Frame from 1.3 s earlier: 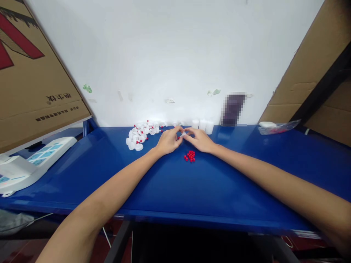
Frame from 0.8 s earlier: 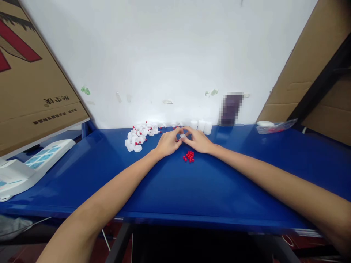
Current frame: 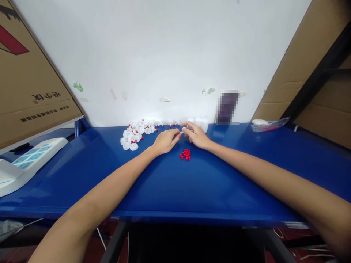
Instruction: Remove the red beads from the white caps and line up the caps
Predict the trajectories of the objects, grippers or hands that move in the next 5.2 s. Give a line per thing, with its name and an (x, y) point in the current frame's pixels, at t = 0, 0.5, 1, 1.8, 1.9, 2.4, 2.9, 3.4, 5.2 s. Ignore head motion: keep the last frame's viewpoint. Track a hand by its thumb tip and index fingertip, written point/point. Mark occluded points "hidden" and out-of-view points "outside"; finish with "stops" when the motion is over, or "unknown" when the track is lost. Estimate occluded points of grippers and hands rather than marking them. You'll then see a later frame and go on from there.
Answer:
white plastic cap: (183, 131) (184, 131) (186, 129) (185, 131) (184, 131) (184, 132) (184, 132) (183, 132) (188, 111)
left hand: (180, 135)/(179, 139) (180, 135)/(179, 138) (180, 135)/(176, 137) (179, 144)/(175, 149) (179, 143)/(174, 149) (183, 145)/(173, 151) (182, 148)/(177, 154) (183, 148)/(179, 154) unknown
right hand: (182, 129)/(180, 129) (181, 132)/(179, 133) (187, 127)/(184, 128) (185, 131)/(182, 132) (185, 131)/(182, 132) (184, 131)/(181, 132) (183, 131)/(181, 133) (183, 131)/(181, 133) (188, 112)/(187, 110)

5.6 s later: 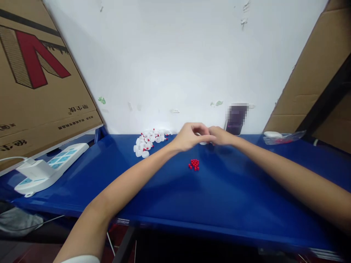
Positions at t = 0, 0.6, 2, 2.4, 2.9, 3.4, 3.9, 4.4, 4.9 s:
white plastic cap: hidden hidden (194, 145) (193, 145) (203, 134) (203, 139) (203, 140) (203, 140) hidden
left hand: (216, 141)/(207, 139) (186, 141)/(183, 135) (192, 150)/(190, 149) (191, 149)/(189, 150) (189, 155)/(180, 161) (186, 158)/(182, 159) (192, 154)/(185, 159) (189, 158)/(190, 157) (190, 159)/(190, 159)

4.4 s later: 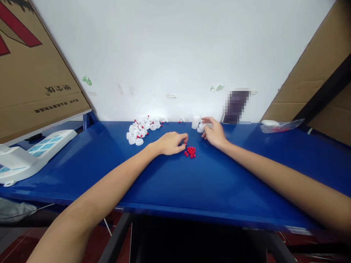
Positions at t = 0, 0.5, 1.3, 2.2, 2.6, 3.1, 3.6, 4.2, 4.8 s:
white plastic cap: (183, 120) (183, 120) (183, 120) (182, 119) (182, 121) (182, 124) (186, 127) (195, 130) (197, 130)
left hand: (185, 146)/(185, 145) (185, 146)/(186, 146) (186, 150)/(187, 150) (184, 126)/(185, 124) (183, 130)/(184, 129) (181, 132)/(184, 132) (181, 134)/(185, 133) (190, 133)/(194, 133) (192, 136)/(193, 132)
right hand: (205, 128)/(201, 120) (206, 128)/(204, 123) (197, 133)/(195, 134) (202, 125)/(198, 117) (205, 128)/(198, 120) (202, 128)/(197, 120) (200, 130)/(196, 129) (196, 128)/(194, 128) (195, 134)/(194, 129)

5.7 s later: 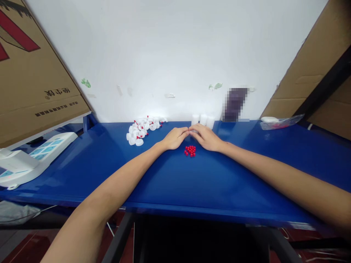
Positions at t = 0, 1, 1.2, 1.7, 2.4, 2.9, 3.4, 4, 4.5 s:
white plastic cap: (194, 131) (202, 125) stops
left hand: (189, 131)/(187, 138) (189, 131)/(182, 139) (188, 134)/(182, 139) (184, 143)/(178, 147) (186, 143)/(180, 146) (188, 141)/(184, 147) (188, 137)/(184, 142) (173, 131)/(172, 128) (176, 133)/(178, 132)
right hand: (191, 133)/(187, 133) (201, 125)/(197, 126) (202, 124)/(197, 120) (199, 128)/(199, 113) (197, 129)/(191, 126) (196, 129)/(192, 133) (195, 134)/(192, 136) (193, 138)/(187, 139) (193, 141)/(190, 143)

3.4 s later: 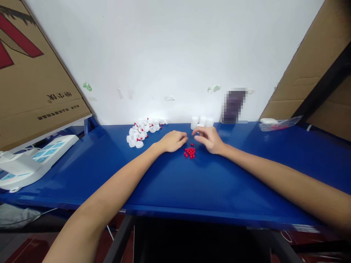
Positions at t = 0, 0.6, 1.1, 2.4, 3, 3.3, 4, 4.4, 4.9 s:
left hand: (188, 139)/(184, 144) (173, 133)/(172, 130) (175, 135)/(178, 134) (176, 130)/(177, 126) (175, 129)/(176, 131) stops
right hand: (194, 136)/(192, 138) (193, 140)/(187, 141) (193, 143)/(190, 145) (194, 142)/(194, 145) (194, 143)/(193, 144) (192, 141)/(188, 141) (187, 140)/(191, 142) (187, 141)/(190, 140) (188, 143)/(191, 143)

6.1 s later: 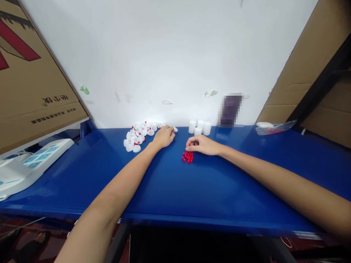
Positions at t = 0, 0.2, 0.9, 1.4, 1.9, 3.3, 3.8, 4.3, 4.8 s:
white plastic cap: (175, 129) (176, 129) (192, 136) (193, 136) (194, 138) (200, 131) stops
left hand: (173, 133)/(174, 135) (172, 133)/(174, 133) (185, 138)/(189, 138) (190, 139)/(189, 140) (190, 142)/(189, 140) (185, 140)/(179, 147) (186, 140)/(180, 147) (186, 145)/(173, 152) (186, 149)/(172, 152)
right hand: (185, 150)/(188, 151) (186, 146)/(188, 150) (190, 142)/(186, 133) (190, 138)/(190, 139) (190, 141)/(191, 142) (192, 133)/(195, 132) (202, 127)/(200, 128) (194, 130)/(193, 129) (200, 129)/(196, 126)

